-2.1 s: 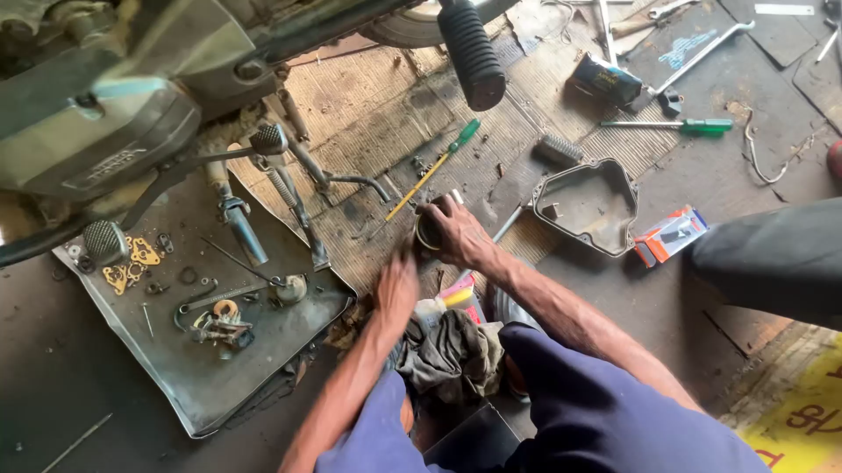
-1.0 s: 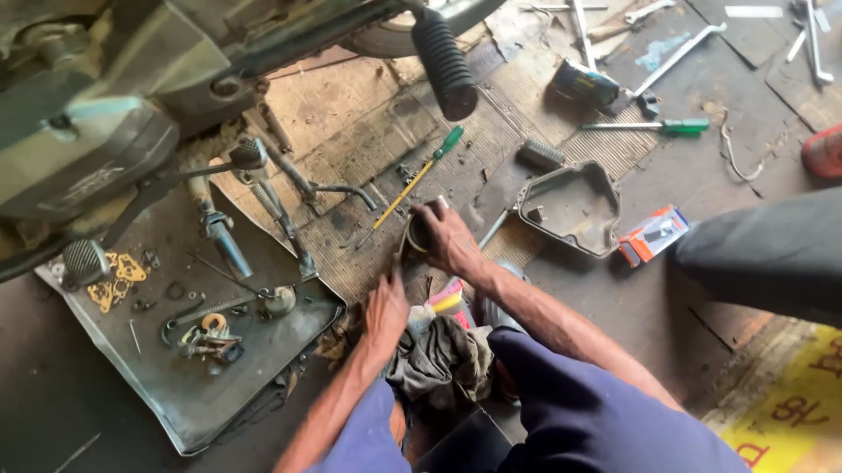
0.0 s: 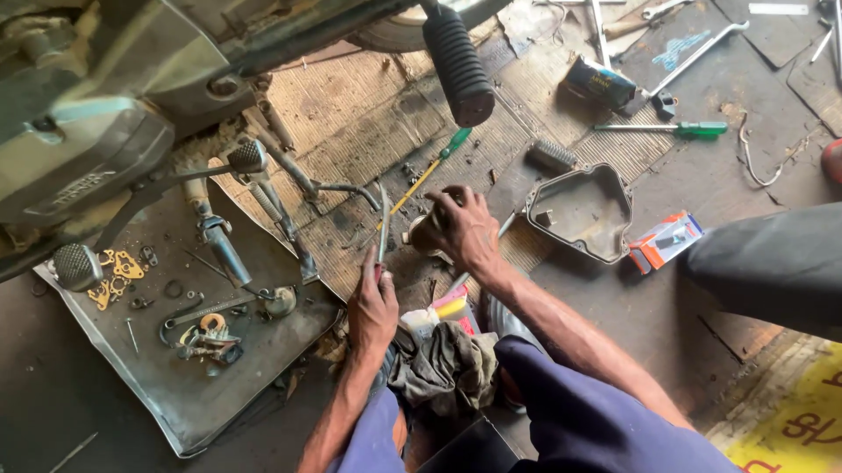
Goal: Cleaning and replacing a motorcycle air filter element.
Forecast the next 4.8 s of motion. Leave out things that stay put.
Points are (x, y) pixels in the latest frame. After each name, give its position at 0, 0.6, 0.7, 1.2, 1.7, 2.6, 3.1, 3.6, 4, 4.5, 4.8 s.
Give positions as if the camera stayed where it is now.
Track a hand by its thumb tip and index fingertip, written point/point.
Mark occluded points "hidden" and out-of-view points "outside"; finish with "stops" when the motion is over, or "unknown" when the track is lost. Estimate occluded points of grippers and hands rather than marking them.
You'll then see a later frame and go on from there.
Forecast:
cylindrical air filter element: (429, 230) (409, 233) (409, 231) (409, 233) (412, 232) (416, 234) (435, 228) (420, 241) stops
wire brush with red handle: (383, 236) (395, 244) (395, 240) (401, 256) (403, 261) (410, 252) (376, 220) (385, 224) (400, 246) (399, 232) (396, 238)
left hand: (386, 273)/(370, 246) (400, 275)/(390, 253) (396, 272)/(389, 248) (398, 269)/(394, 239) (408, 283)/(399, 250) (412, 284)/(402, 257) (384, 265)/(368, 238) (393, 265)/(376, 237) (402, 288)/(391, 258) (400, 261)/(398, 253) (400, 264)/(401, 247)
right hand: (428, 227)/(429, 192) (413, 244)/(393, 207) (416, 240)/(392, 211) (412, 239)/(396, 203) (422, 240)/(397, 213) (421, 246)/(403, 206) (431, 223)/(459, 195) (422, 254)/(406, 209) (424, 251)/(408, 208) (413, 240)/(400, 213) (413, 245)/(399, 218)

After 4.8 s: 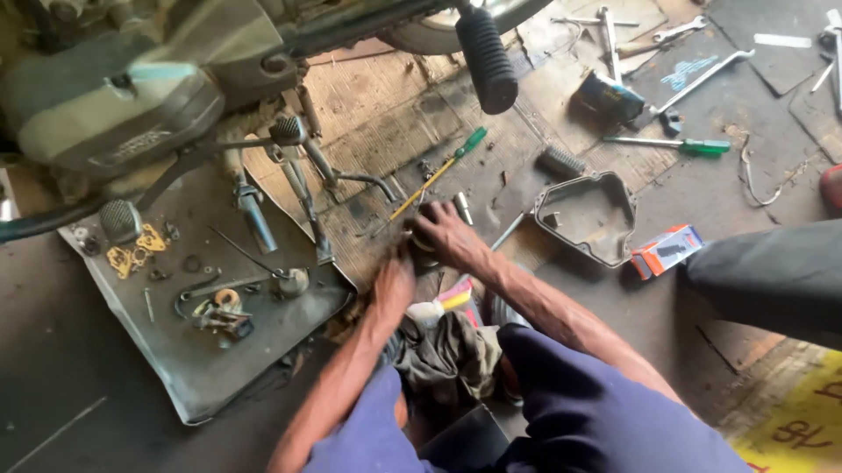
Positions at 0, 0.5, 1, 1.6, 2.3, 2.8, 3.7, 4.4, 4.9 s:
wire brush with red handle: (401, 243) (408, 244) (410, 241) (406, 256) (393, 215) (403, 252) (417, 230) (379, 221) (400, 245)
left hand: (404, 268)/(406, 252) (403, 293)/(397, 258) (406, 275)/(403, 242) (401, 293)/(389, 264) (394, 253)/(384, 226) (399, 278)/(397, 250) (400, 262)/(404, 236) (378, 258)/(366, 232) (395, 284)/(393, 254)
right hand: (419, 248)/(408, 221) (429, 248)/(420, 204) (429, 249)/(422, 210) (427, 251)/(437, 205) (424, 255)/(427, 204) (435, 252)/(431, 207) (438, 254)/(428, 212) (434, 252)/(434, 205) (433, 250)/(439, 203)

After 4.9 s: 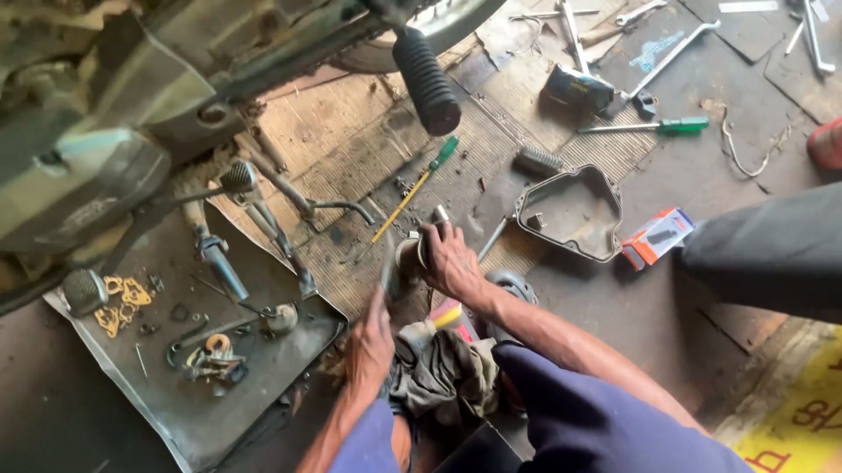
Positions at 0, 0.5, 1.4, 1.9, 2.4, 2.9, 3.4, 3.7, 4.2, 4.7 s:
cylindrical air filter element: (413, 256) (413, 253) (407, 265) (403, 262) (408, 251) (414, 244) (424, 242) (425, 240) (440, 245) (423, 261)
wire brush with red handle: (387, 272) (378, 279) (380, 250) (356, 234) (381, 273) (389, 224) (387, 220) (385, 269) (424, 289) (396, 240)
left hand: (386, 313)/(381, 283) (384, 323)/(375, 294) (386, 296)/(374, 270) (363, 277)/(347, 249) (380, 315)/(370, 285) (389, 276)/(384, 243) (394, 262)/(377, 230) (382, 304)/(373, 269) (409, 338)/(405, 302) (386, 282)/(384, 252)
right hand: (423, 272)/(422, 224) (414, 272)/(428, 218) (411, 277)/(407, 233) (412, 275)/(408, 229) (408, 262)/(418, 216) (422, 249)/(430, 208) (424, 241)/(454, 211) (437, 233)/(477, 217) (460, 223)/(478, 228) (434, 287)/(442, 235)

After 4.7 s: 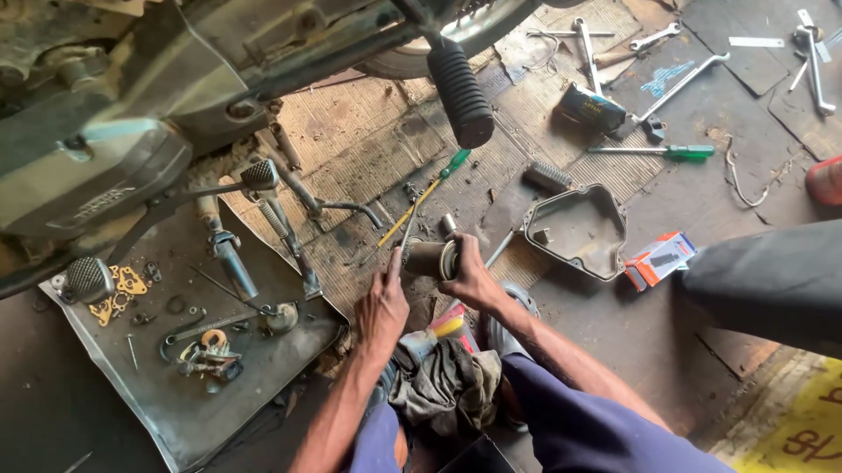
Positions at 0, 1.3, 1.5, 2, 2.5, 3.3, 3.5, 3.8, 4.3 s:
cylindrical air filter element: (432, 259) (427, 258) (428, 256) (423, 250) (437, 245) (438, 252) (415, 272) (413, 300) (327, 307)
wire brush with red handle: (407, 236) (395, 245) (393, 264) (395, 280) (386, 260) (392, 316) stops
left hand: (394, 277)/(394, 247) (391, 278)/(386, 256) (388, 282)/(385, 256) (395, 305)/(389, 277) (388, 302)/(378, 276) (422, 316)/(381, 270) (434, 323)/(383, 268) (396, 315)/(369, 296) (295, 314)/(316, 308)
right hand: (441, 285)/(452, 235) (441, 274)/(455, 230) (449, 273)/(458, 229) (437, 277)/(445, 235) (440, 259)/(448, 240) (434, 286)/(437, 242) (415, 307)/(415, 257) (436, 317)/(416, 270) (437, 280)/(428, 265)

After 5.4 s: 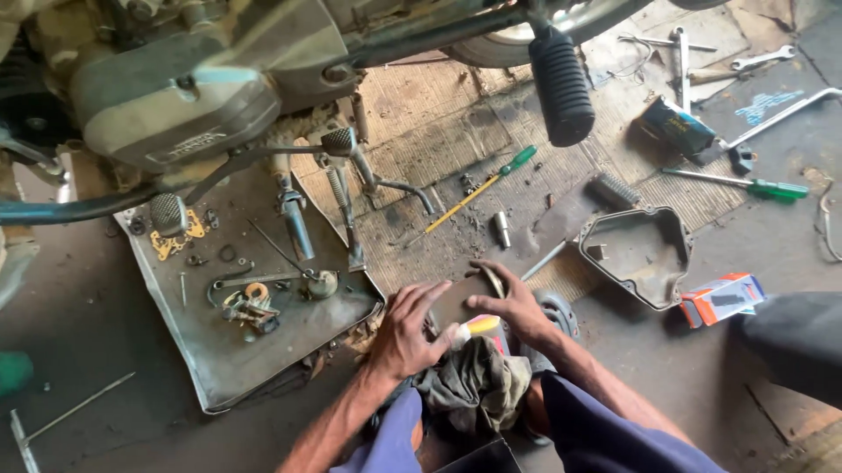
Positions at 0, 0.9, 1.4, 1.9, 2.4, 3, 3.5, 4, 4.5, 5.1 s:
cylindrical air filter element: (458, 300) (425, 229) (423, 230) (475, 267) (429, 232) (416, 188) (422, 189) (413, 188) (436, 212) (516, 274)
left hand: (456, 335)/(442, 280) (436, 254)/(395, 225) (429, 252)/(391, 226) (461, 278)/(431, 248) (449, 242)/(453, 222) (422, 179)/(402, 155) (445, 210)/(440, 168) (435, 197)/(421, 168) (423, 211)/(409, 192) (462, 272)/(488, 281)
right hand: (471, 304)/(472, 264) (511, 274)/(501, 257) (503, 276)/(493, 259) (505, 260)/(502, 237) (514, 251)/(486, 246) (511, 264)/(496, 256) (516, 266)/(502, 258) (513, 268)/(501, 256) (502, 277)/(500, 255) (489, 295)/(507, 254)

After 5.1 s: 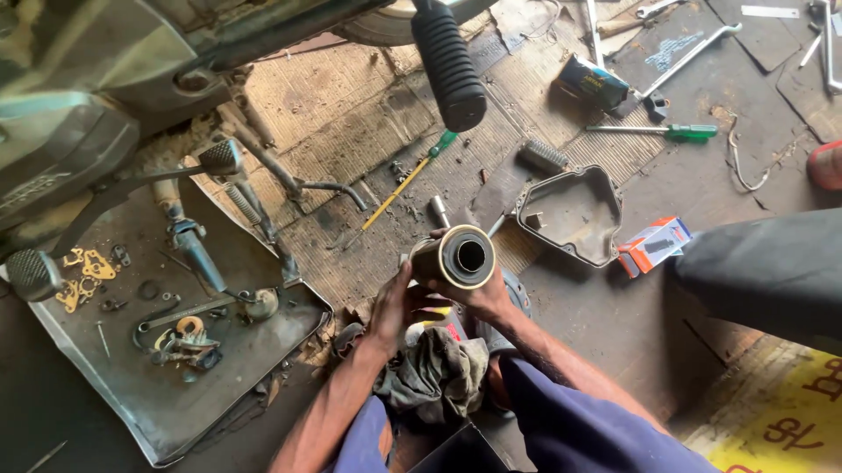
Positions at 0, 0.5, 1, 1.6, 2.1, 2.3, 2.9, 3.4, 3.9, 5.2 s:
cylindrical air filter element: (455, 259) (470, 254) (453, 252) (465, 263) (432, 281) (436, 254) (370, 121) (227, 204) (389, 184) (470, 300)
grey cleaning rag: (434, 376) (445, 370) (340, 269) (446, 244) (246, 228) (275, 266) hidden (62, 300) outside (371, 309)
left hand: (402, 265)/(431, 268) (426, 374)/(449, 353) (299, 293)/(319, 265) (445, 259)/(435, 242) (201, 195)/(224, 181) (308, 314)/(288, 177) unknown
right hand: (429, 286)/(442, 241) (442, 280)/(458, 240) (438, 276)/(456, 222) (462, 276)/(459, 257) (451, 304)/(433, 231) (401, 300)/(372, 210) (357, 178)/(338, 95) (356, 262)/(292, 127) (390, 213)/(351, 223) (428, 310)/(436, 211)

